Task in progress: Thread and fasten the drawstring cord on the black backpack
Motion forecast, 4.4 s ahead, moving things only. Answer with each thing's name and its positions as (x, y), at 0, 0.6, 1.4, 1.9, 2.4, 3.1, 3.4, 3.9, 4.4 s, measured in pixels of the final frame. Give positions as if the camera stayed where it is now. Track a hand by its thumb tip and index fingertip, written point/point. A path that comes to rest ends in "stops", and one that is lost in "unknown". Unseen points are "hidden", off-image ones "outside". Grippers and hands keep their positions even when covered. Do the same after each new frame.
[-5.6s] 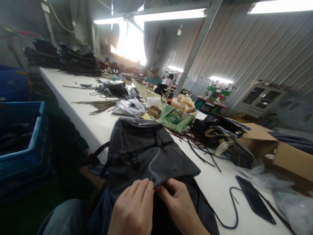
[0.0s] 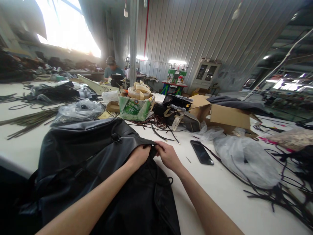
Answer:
black drawstring cord: (164, 180) (162, 181) (160, 178) (160, 179) (160, 177) (161, 178) (161, 177) (176, 158) (189, 141)
left hand: (149, 146)/(150, 146) (156, 147)/(153, 148) (146, 151)/(147, 156) (149, 148)/(152, 152) (150, 147)/(152, 150) (153, 146)/(155, 149) (154, 146)/(153, 146) (148, 154)/(148, 149) (130, 154)/(141, 153)

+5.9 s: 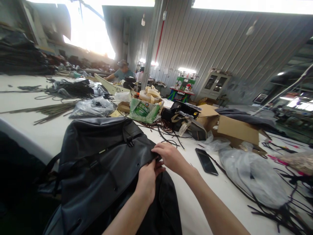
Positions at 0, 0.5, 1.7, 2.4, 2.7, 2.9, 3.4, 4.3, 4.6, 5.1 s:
black backpack: (115, 176) (115, 176) (118, 160) (116, 173) (115, 177) (116, 175) (117, 175) (118, 182) (119, 179) (113, 179)
black drawstring cord: (169, 142) (168, 147) (139, 174) (139, 162) (140, 162) (140, 160) (139, 161) (134, 151) (129, 149) (118, 148)
left hand: (156, 158)/(159, 156) (155, 162)/(151, 175) (128, 169)/(131, 174) (129, 162)/(133, 165) (130, 161)/(133, 162) (131, 161)/(133, 163) (132, 164)/(134, 164) (130, 134)/(129, 136) (120, 125)/(120, 127) (99, 142)/(96, 144)
right hand: (160, 152)/(151, 152) (156, 170)/(145, 163) outside (140, 164)/(135, 164) (141, 161)/(137, 163) (141, 161)/(137, 164) (140, 162)/(137, 167) (149, 156)/(146, 151) (142, 162)/(140, 162) (132, 157)/(132, 168)

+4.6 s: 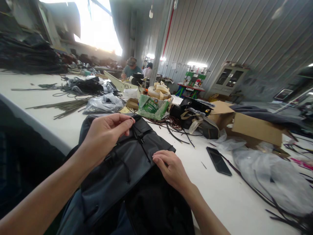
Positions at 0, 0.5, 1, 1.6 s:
black backpack: (132, 173) (126, 173) (127, 168) (134, 163)
black drawstring cord: (143, 145) (130, 144) (131, 145) (142, 144)
left hand: (135, 121)/(134, 123) (112, 138)/(109, 139) (122, 145)/(121, 149) (136, 132)/(137, 136)
right hand: (154, 158)/(151, 159) (143, 153)/(144, 164) (141, 152)/(142, 156) (142, 155)/(143, 162)

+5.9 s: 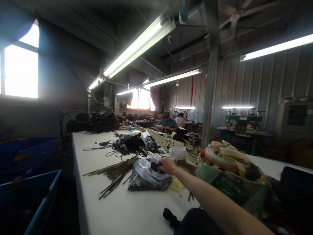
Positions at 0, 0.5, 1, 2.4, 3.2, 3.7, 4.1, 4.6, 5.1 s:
small black cord lock: (156, 166) outside hidden hidden hidden hidden hidden hidden hidden
right hand: (157, 167)/(159, 165) outside unknown

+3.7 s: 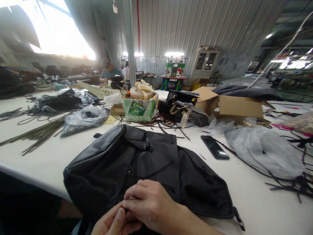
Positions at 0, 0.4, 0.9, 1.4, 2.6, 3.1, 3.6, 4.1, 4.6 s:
black drawstring cord: (159, 172) (149, 175) (155, 155) (158, 163) (160, 156) (157, 161) (158, 162) (155, 164) (154, 164)
small black cord lock: (124, 208) (125, 197) (126, 185) (152, 165) (150, 162) (152, 163) stops
right hand: (125, 212)/(122, 206) (160, 172)/(156, 172) (159, 159)/(153, 149) (157, 171)/(153, 165) (164, 157)/(156, 155) (160, 162)/(155, 162) (160, 162)/(159, 165) (158, 164)/(157, 167) (157, 166)/(157, 170)

